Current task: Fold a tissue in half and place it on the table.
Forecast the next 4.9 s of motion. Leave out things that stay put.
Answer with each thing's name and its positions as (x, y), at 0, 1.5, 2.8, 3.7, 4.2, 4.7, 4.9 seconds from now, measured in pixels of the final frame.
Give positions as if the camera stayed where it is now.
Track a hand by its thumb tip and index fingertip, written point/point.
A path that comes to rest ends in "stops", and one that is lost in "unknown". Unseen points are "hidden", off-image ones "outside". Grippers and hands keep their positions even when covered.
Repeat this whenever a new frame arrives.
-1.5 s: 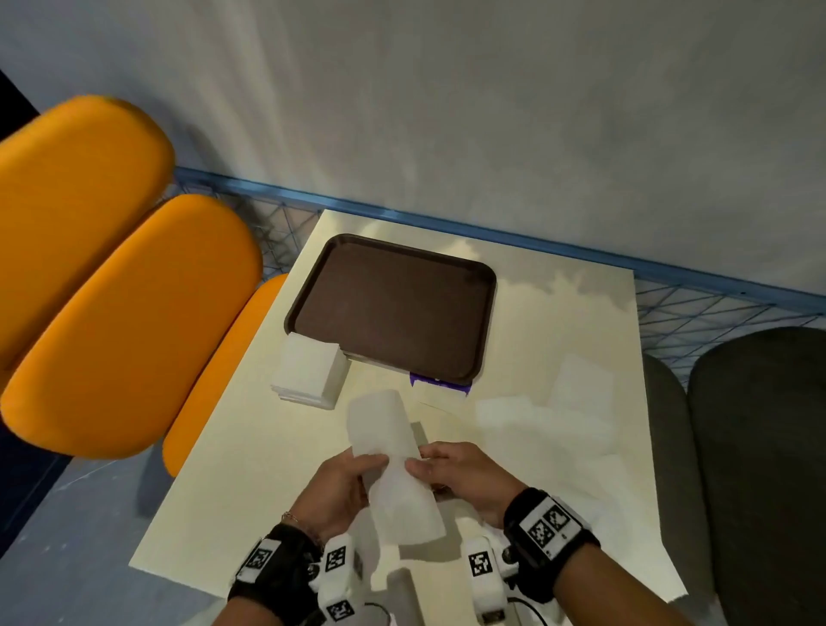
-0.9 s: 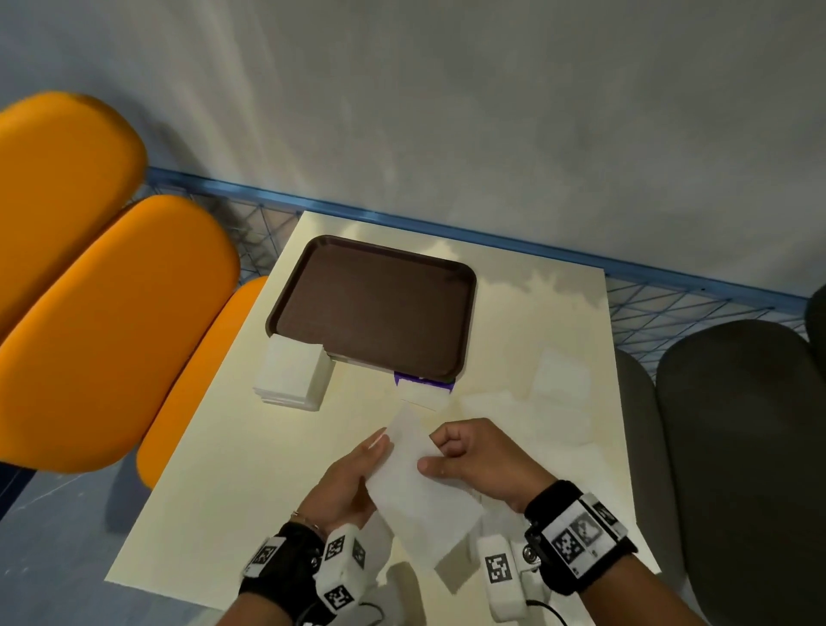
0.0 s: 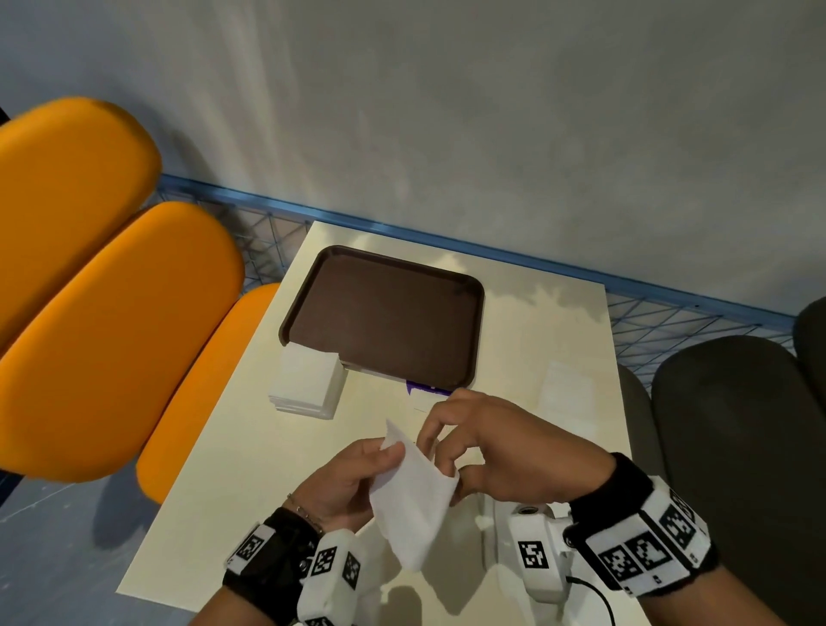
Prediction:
white paper tissue: (412, 497) (433, 412) (395, 436) (308, 454) (294, 382) (304, 371) (306, 372)
left hand: (409, 442)/(426, 463) (401, 369)/(404, 356) (350, 384)/(359, 389) (278, 406)/(282, 407) (292, 410)/(291, 414) (281, 383)/(275, 383) (284, 383)/(274, 382)
right hand: (445, 486)/(448, 488) (450, 384)/(449, 372) (418, 416)/(429, 383) (317, 462)/(330, 423) (319, 389)/(329, 384) (317, 391)/(326, 391) (318, 394)/(328, 392)

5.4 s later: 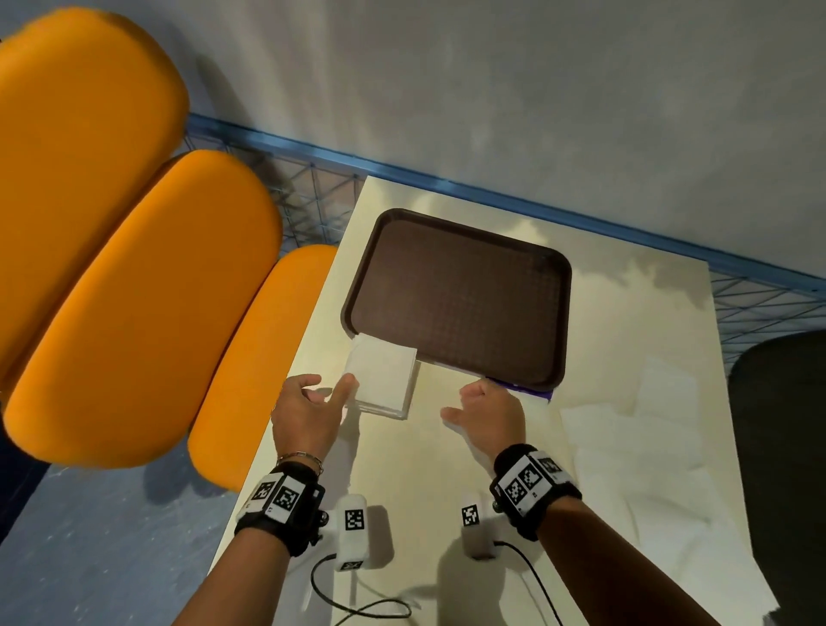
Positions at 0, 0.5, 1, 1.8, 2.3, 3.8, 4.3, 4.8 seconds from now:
white paper tissue: hidden hidden hidden (591, 460) (596, 495) (569, 500) (582, 474) (547, 475)
white paper tissue: hidden hidden hidden hidden hidden hidden (583, 402) (557, 400)
left hand: (349, 375)/(319, 378) (410, 440)/(407, 445) (449, 489)/(447, 493) (579, 512)/(573, 500) (597, 511)/(577, 493) (498, 456)/(465, 442) (557, 478)/(555, 481) (528, 453)/(538, 474)
right hand: (438, 413)/(455, 397) (506, 443)/(508, 423) (548, 449)/(553, 417) (596, 488)/(588, 451) (600, 473)/(598, 468) (583, 477)/(574, 452) (570, 445)/(565, 432) (562, 454)/(540, 426)

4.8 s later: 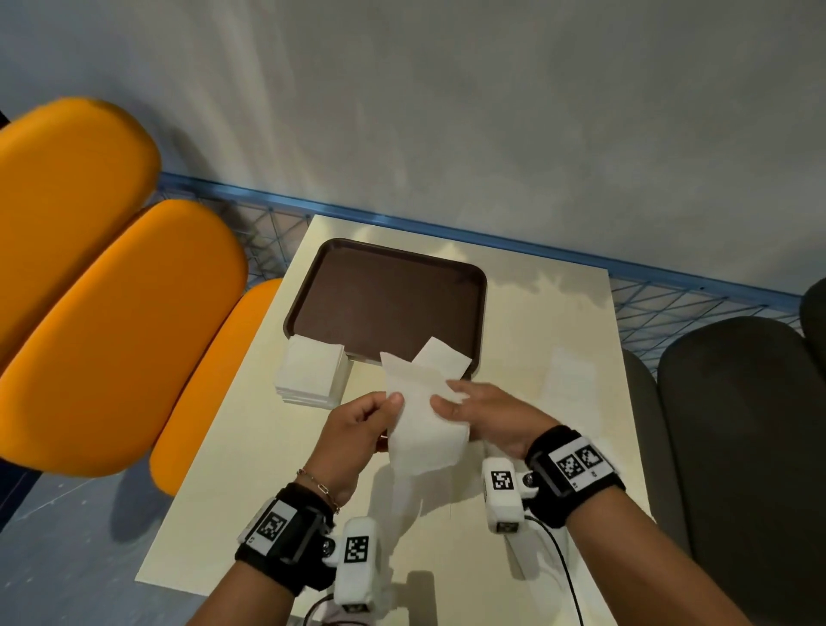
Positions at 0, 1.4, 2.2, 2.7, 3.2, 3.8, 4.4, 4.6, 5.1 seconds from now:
white paper tissue: (423, 419) (413, 422) (410, 425) (405, 423) (403, 418) (400, 429) (384, 446) (371, 440) (349, 465)
left hand: (400, 398)/(410, 415) (383, 402)/(388, 400) (379, 394)/(379, 383) (377, 397)/(363, 361) (366, 391)/(355, 356) (362, 399)/(370, 392) (348, 415)/(355, 413) (336, 409)/(341, 406) (329, 417)/(338, 420)
right hand: (427, 397)/(431, 391) (474, 437)/(438, 362) (420, 387)/(430, 386) (419, 387)/(433, 387) (416, 388)/(430, 390) (422, 392)/(428, 375) (401, 444)/(408, 415) (388, 465)/(391, 436) (363, 432)/(368, 415)

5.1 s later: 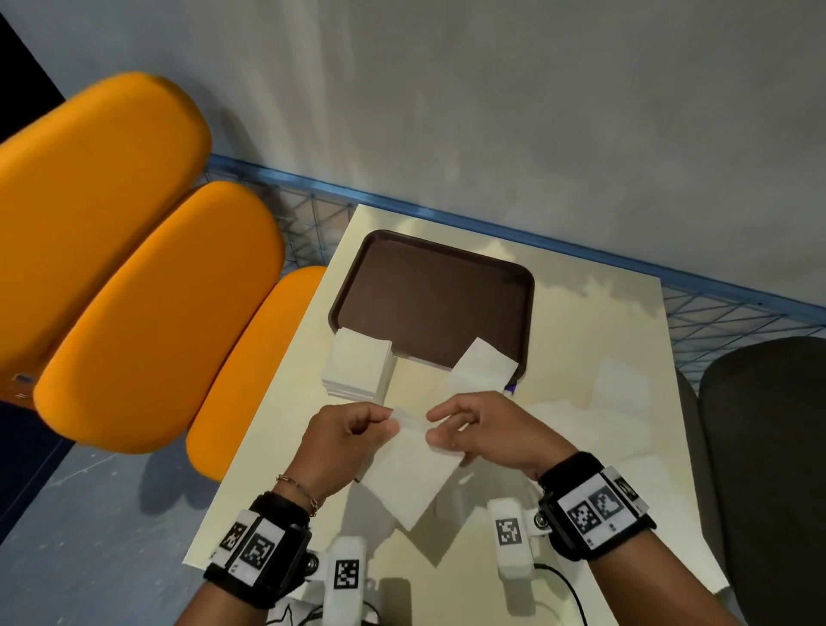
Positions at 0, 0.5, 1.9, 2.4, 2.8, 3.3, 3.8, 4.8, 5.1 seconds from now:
white paper tissue: (410, 470) (367, 377) (357, 360) stops
white paper tissue: (479, 370) (479, 370) (465, 377) (473, 375) (470, 392) (573, 413) (624, 491) (626, 471) (614, 515)
left hand: (390, 418)/(399, 422) (348, 391)/(344, 391) (335, 360)/(312, 361) (386, 385)/(366, 373) (458, 409)/(437, 381) (547, 419)/(548, 408) (568, 454)/(567, 454) (550, 441)/(556, 447) (560, 470)/(553, 463)
right hand: (427, 438)/(429, 419) (391, 381)/(395, 381) (467, 374)/(501, 347) (485, 383)/(494, 370) (488, 393)/(497, 386) (583, 415)/(575, 389) (609, 470)/(590, 444) (628, 452)/(623, 410) (595, 482)/(573, 432)

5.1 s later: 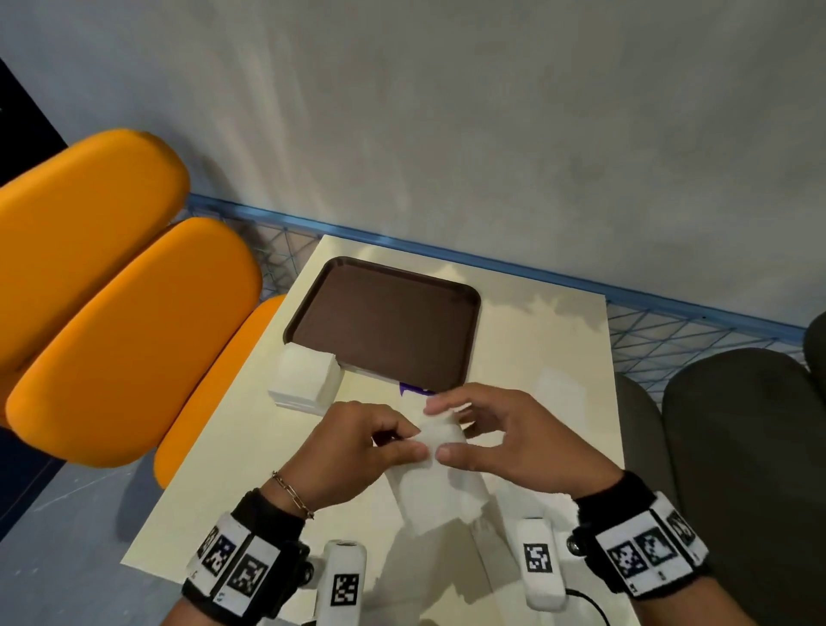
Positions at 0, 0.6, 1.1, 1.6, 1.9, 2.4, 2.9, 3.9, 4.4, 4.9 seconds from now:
white paper tissue: (432, 471) (395, 430) (390, 433) (388, 446) (382, 454) (365, 457) (342, 459) (295, 453) (282, 427) (291, 434)
left hand: (425, 447)/(424, 444) (357, 405)/(357, 395) (348, 410)/(351, 397) (346, 406)/(351, 380) (344, 409)/(349, 403) (325, 412)/(333, 412) (305, 413)/(312, 412) (272, 408)/(274, 410) (248, 401)/(251, 399) (268, 412)/(265, 407)
right hand: (438, 451)/(427, 409) (403, 401)/(405, 397) (400, 414)/(402, 405) (397, 411)/(398, 404) (393, 414)/(396, 405) (395, 417)/(396, 403) (362, 447)/(370, 418) (324, 498)/(316, 451) (285, 443)/(294, 453) (318, 419)/(320, 430)

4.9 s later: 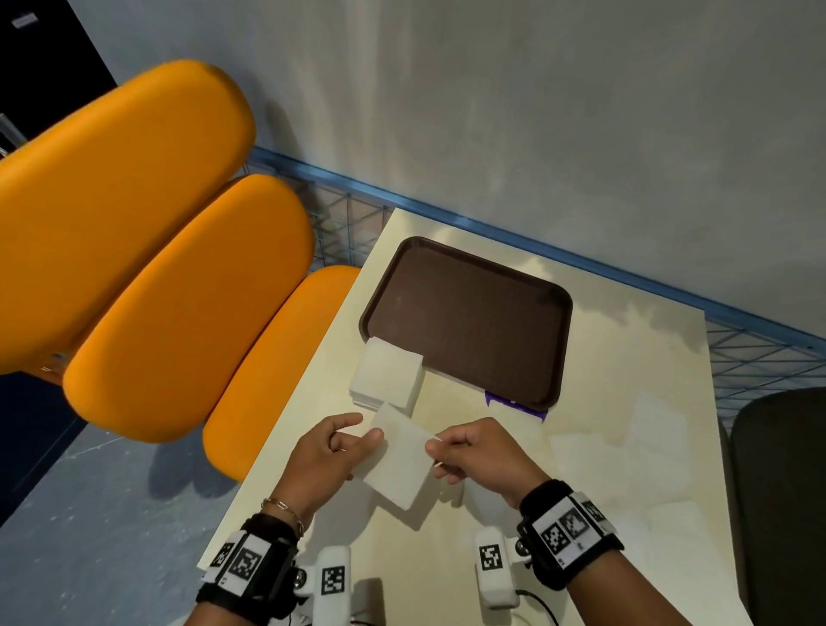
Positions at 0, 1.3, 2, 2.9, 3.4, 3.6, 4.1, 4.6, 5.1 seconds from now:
white paper tissue: (396, 456) (389, 372) stops
white paper tissue: hidden (471, 488) (471, 488) (471, 488) (471, 488) (471, 488) (472, 489) (471, 445) (478, 423)
left hand: (374, 429)/(365, 419) (364, 372)/(363, 384) (360, 372)/(337, 382) (481, 499)/(473, 504) (522, 529)/(495, 510) (512, 538)/(503, 545) (534, 502)/(528, 498) (479, 462)/(501, 451) (466, 448)/(470, 439)
right hand: (430, 443)/(428, 454) (407, 378)/(414, 377) (456, 437)/(474, 412) (481, 536)/(496, 487) (535, 558)/(533, 505) (532, 560)/(537, 502) (564, 515)/(548, 498) (568, 482)/(553, 475) (564, 455)/(547, 439)

